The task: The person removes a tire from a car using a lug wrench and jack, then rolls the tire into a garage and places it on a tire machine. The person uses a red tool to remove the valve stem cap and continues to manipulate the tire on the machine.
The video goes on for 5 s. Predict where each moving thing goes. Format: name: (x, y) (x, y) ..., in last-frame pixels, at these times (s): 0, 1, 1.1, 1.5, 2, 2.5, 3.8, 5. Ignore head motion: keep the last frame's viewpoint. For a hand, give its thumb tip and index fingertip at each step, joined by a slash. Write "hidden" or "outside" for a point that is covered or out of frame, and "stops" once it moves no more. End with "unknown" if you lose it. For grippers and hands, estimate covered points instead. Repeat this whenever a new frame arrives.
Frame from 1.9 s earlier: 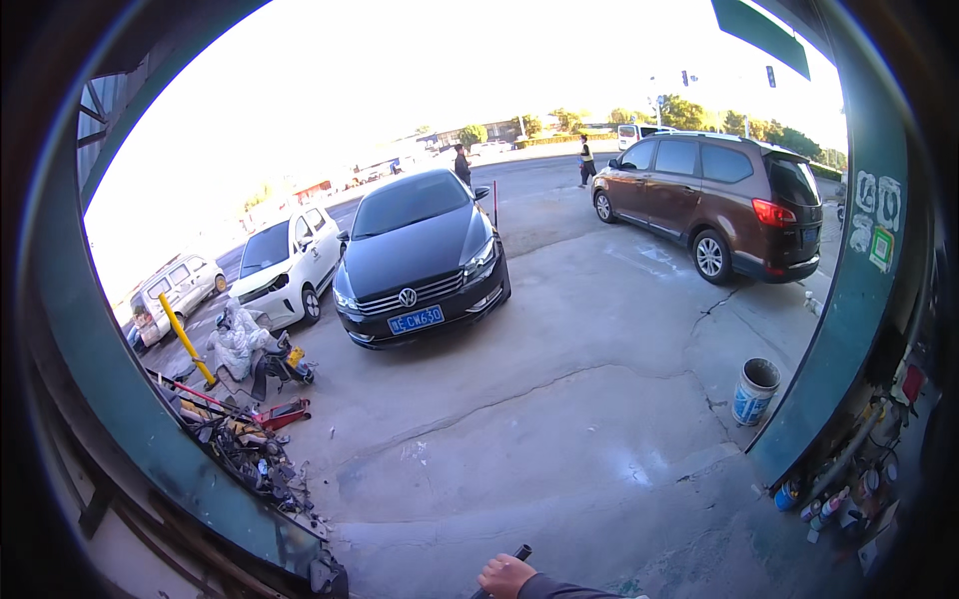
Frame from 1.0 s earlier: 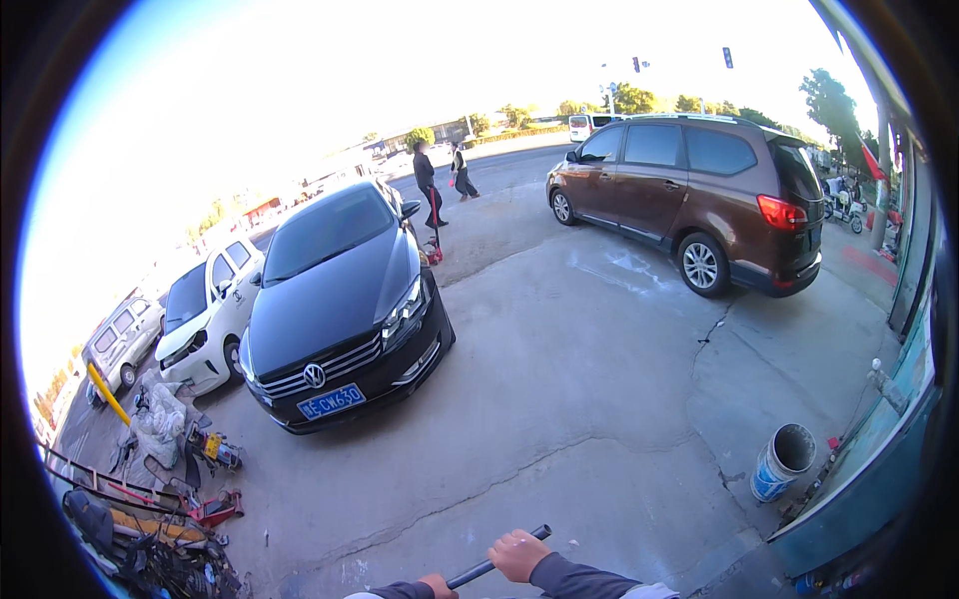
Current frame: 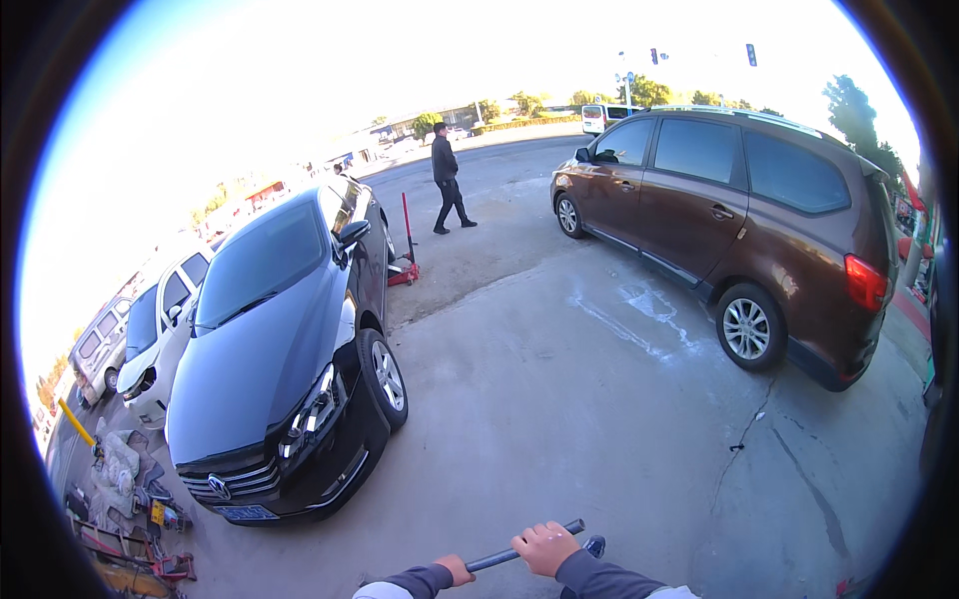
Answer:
long-handled sledgehammer: (485, 563) (524, 329) (523, 323) (508, 290) (493, 259) (477, 230) (446, 206) (411, 208)
left hand: (475, 581)/(459, 578) (524, 362)/(510, 370) (522, 355)/(509, 363) (511, 319)/(500, 327) (499, 280)/(493, 289) (480, 244)/(475, 251) (449, 216)/(448, 218) (417, 206)/(416, 208)
right hand: (525, 550)/(524, 547) (542, 297)/(542, 295) (541, 291)/(541, 289) (517, 259)/(515, 257) (496, 235)/(495, 234) (482, 213)/(482, 212) (447, 194)/(446, 194) (425, 196)/(426, 196)

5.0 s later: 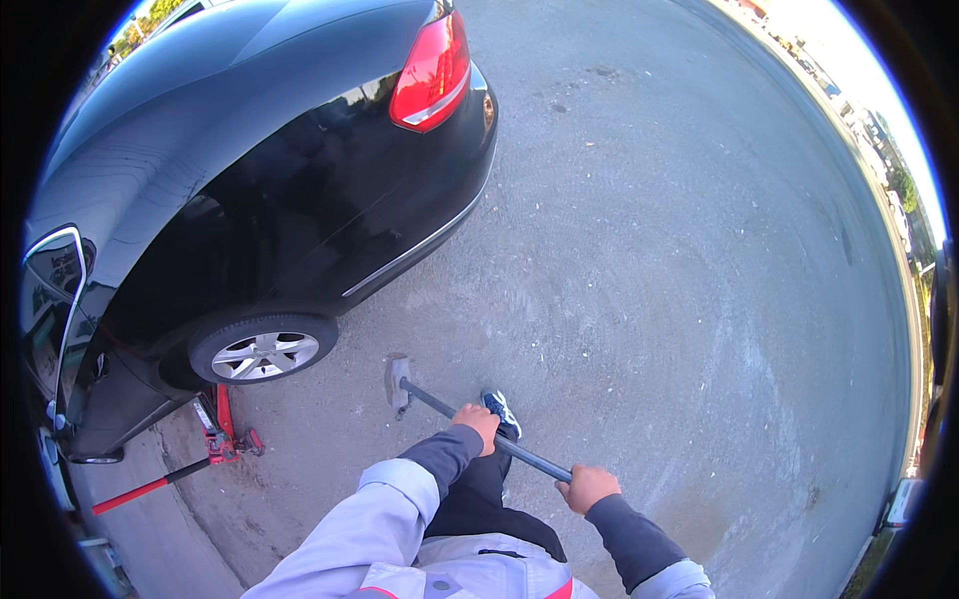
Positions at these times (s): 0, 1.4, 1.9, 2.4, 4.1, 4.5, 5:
long-handled sledgehammer: (456, 415) (501, 297) (453, 274) (476, 246) (467, 261) (469, 262) (581, 238)
left hand: (490, 438)/(489, 426) (555, 309)/(559, 319) (502, 312)/(503, 317) (488, 302)/(490, 306) (468, 313)/(465, 314) (491, 315)/(493, 319) (548, 267)/(547, 262)
right hand: (560, 487)/(578, 484) (515, 318)/(523, 318) (467, 301)/(475, 301) (473, 266)/(476, 272) (456, 302)/(458, 300) (472, 290)/(472, 295) (561, 236)/(561, 244)

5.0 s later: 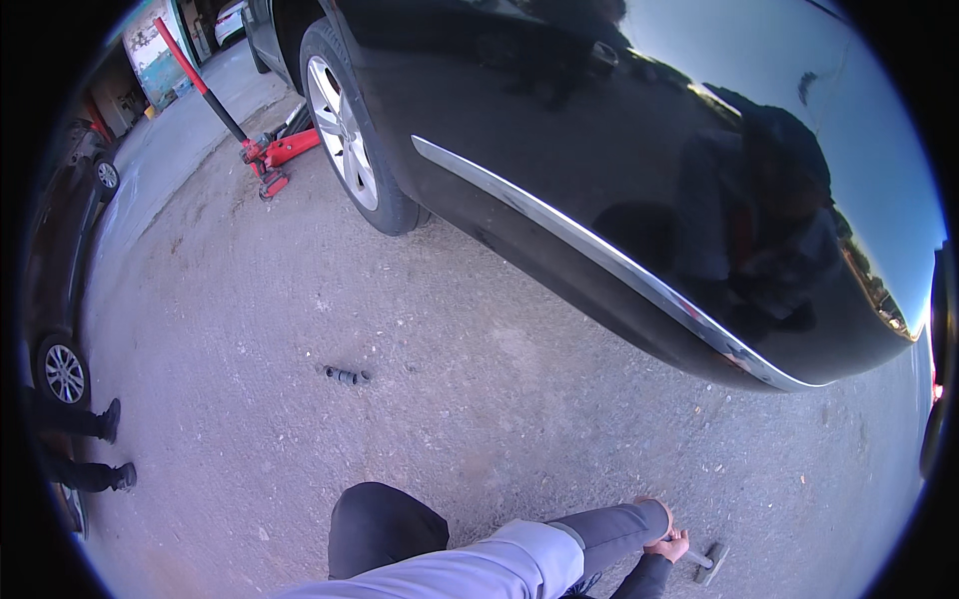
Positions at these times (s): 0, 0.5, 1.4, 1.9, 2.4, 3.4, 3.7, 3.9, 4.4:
long-handled sledgehammer: (692, 556) (457, 297) (734, 479) (224, 544) stops
car wheel with black tire and silver rim: (354, 130) (354, 130) (251, 186) (205, 169) (185, 139) (136, 178) (110, 162) (99, 156) (98, 179)
left hand: (638, 536)/(644, 528) (449, 447)/(438, 441) (212, 192)/(222, 221) (180, 179)/(205, 188) (150, 202)/(172, 218) (128, 270)/(146, 294) (124, 206)/(111, 227) (135, 191)/(113, 224) (117, 228)/(98, 265)
right hand: (687, 526)/(677, 533) (452, 377)/(450, 367) (730, 470)/(737, 476) (681, 568)/(677, 566) (576, 508)/(570, 499) (182, 170)/(211, 192) (138, 196)/(174, 198) (155, 163)/(168, 165) (145, 181)/(164, 161)

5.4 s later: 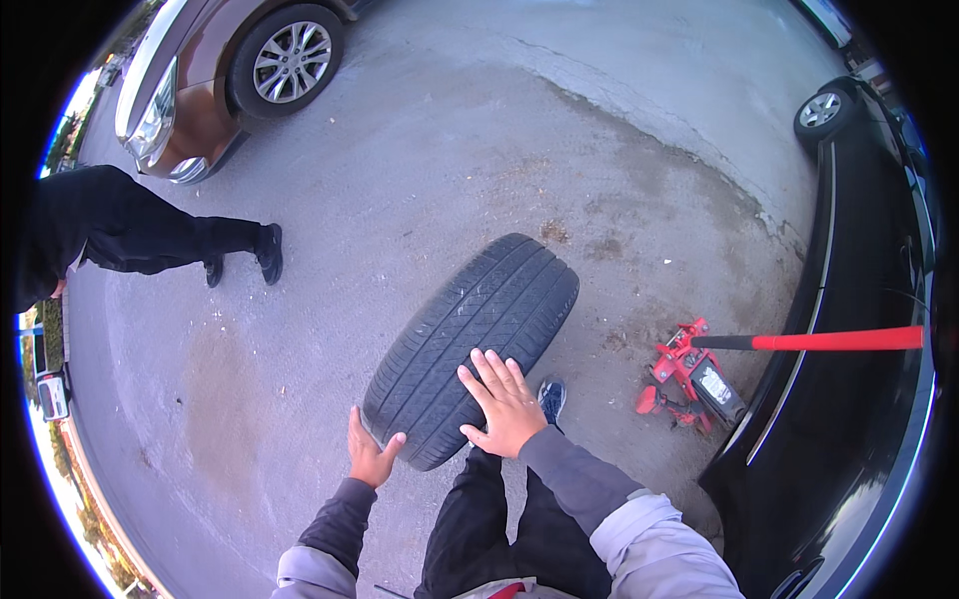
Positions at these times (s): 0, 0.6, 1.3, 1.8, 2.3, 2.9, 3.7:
car wheel with black tire and silver rim: (470, 350) (458, 351) (434, 429) (407, 494) (404, 514) (404, 513) (447, 445)
left hand: (401, 436)/(354, 408) (422, 413)/(369, 391) (397, 499)/(354, 478) (420, 534)/(373, 523) unknown
right hand: (466, 427)/(463, 368) (516, 364)/(540, 313) (441, 516)/(433, 458) (474, 530)/(474, 518) (446, 536)/(472, 533) (434, 552)/(466, 546) (537, 464)/(549, 455)

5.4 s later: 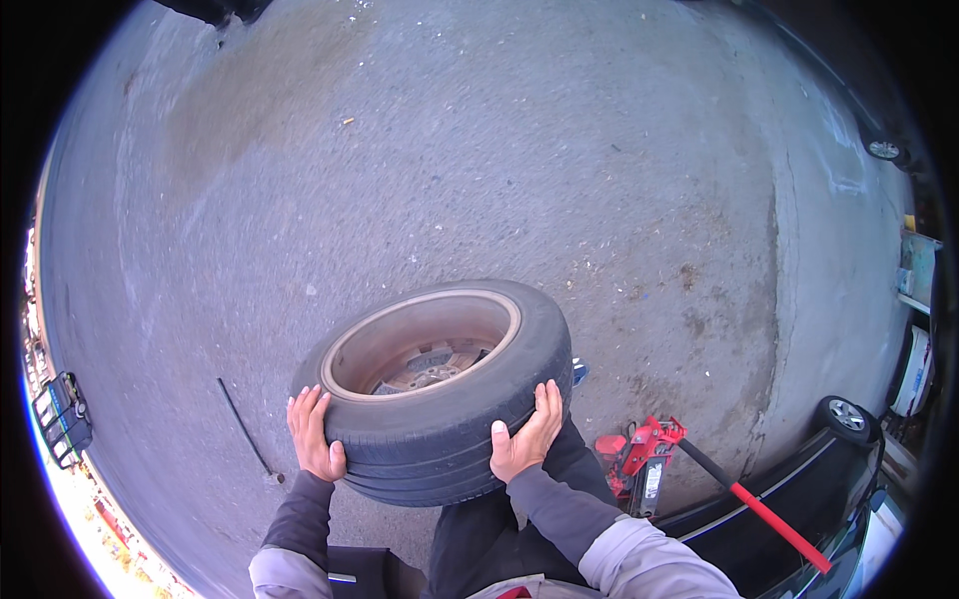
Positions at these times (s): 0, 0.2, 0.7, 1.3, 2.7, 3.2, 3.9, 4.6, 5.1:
car wheel with black tire and silver rim: (433, 389) (423, 396) (403, 393) (364, 381) (375, 351) (404, 340) (419, 344) (459, 338) (512, 331)
left hand: (345, 438)/(325, 395) (324, 437)/(302, 397) (392, 423)/(359, 386) (304, 383)/(283, 351) (364, 314)/(344, 283) (358, 372)/(325, 328) (391, 385)/(350, 336) (480, 373)/(435, 319) (667, 362)/(632, 298)
right hand: (496, 422)/(547, 385) (467, 431)/(522, 395) (440, 465)/(463, 416) (435, 462)/(457, 410) (427, 434)/(453, 369) (446, 436)/(464, 374) (456, 436)/(469, 380) (483, 458)/(508, 408) (504, 469)/(526, 422)

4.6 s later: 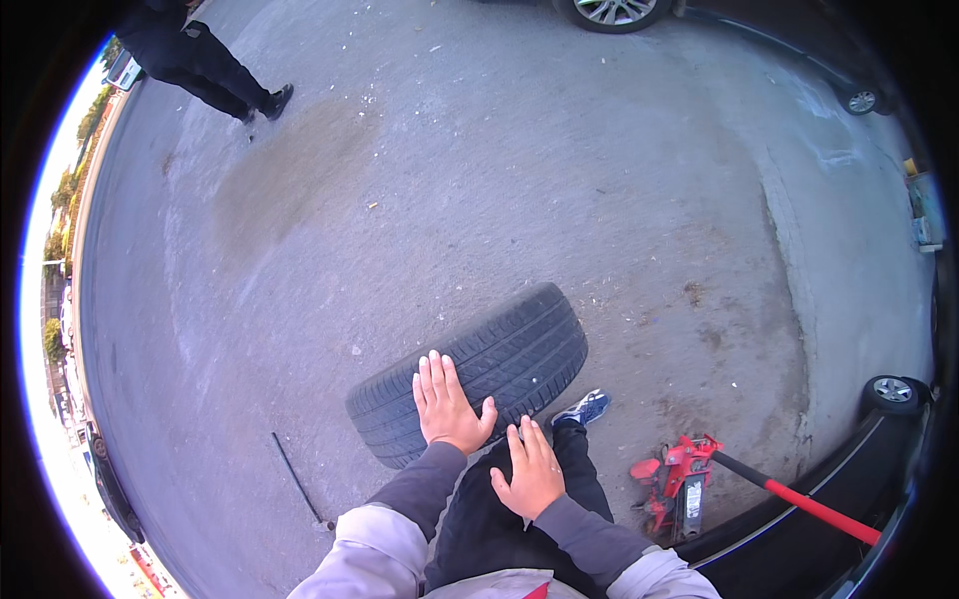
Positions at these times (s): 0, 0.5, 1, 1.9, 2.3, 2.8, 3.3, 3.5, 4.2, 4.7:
car wheel with black tire and silver rim: (468, 371) (507, 360) (595, 315) (721, 255) (730, 242) (764, 245) (810, 231) (813, 233) (825, 230) (840, 244)
left hand: (488, 400)/(445, 357) (637, 366)/(598, 317) (499, 417)/(466, 387) (686, 329)/(663, 292) (685, 294)/(654, 266) (762, 297)/(734, 252) (798, 271)/(779, 235) (785, 266)/(765, 237) (802, 253)/(769, 233) (837, 270)/(814, 248)
right hand: (497, 471)/(515, 427) (517, 480)/(532, 438) (635, 337)/(690, 308) (732, 304)/(778, 289) (786, 267)/(812, 259) (830, 259)/(842, 259) (808, 273)/(830, 260) (827, 262)/(849, 257) (859, 246)/(866, 245) (868, 260)/(871, 262)

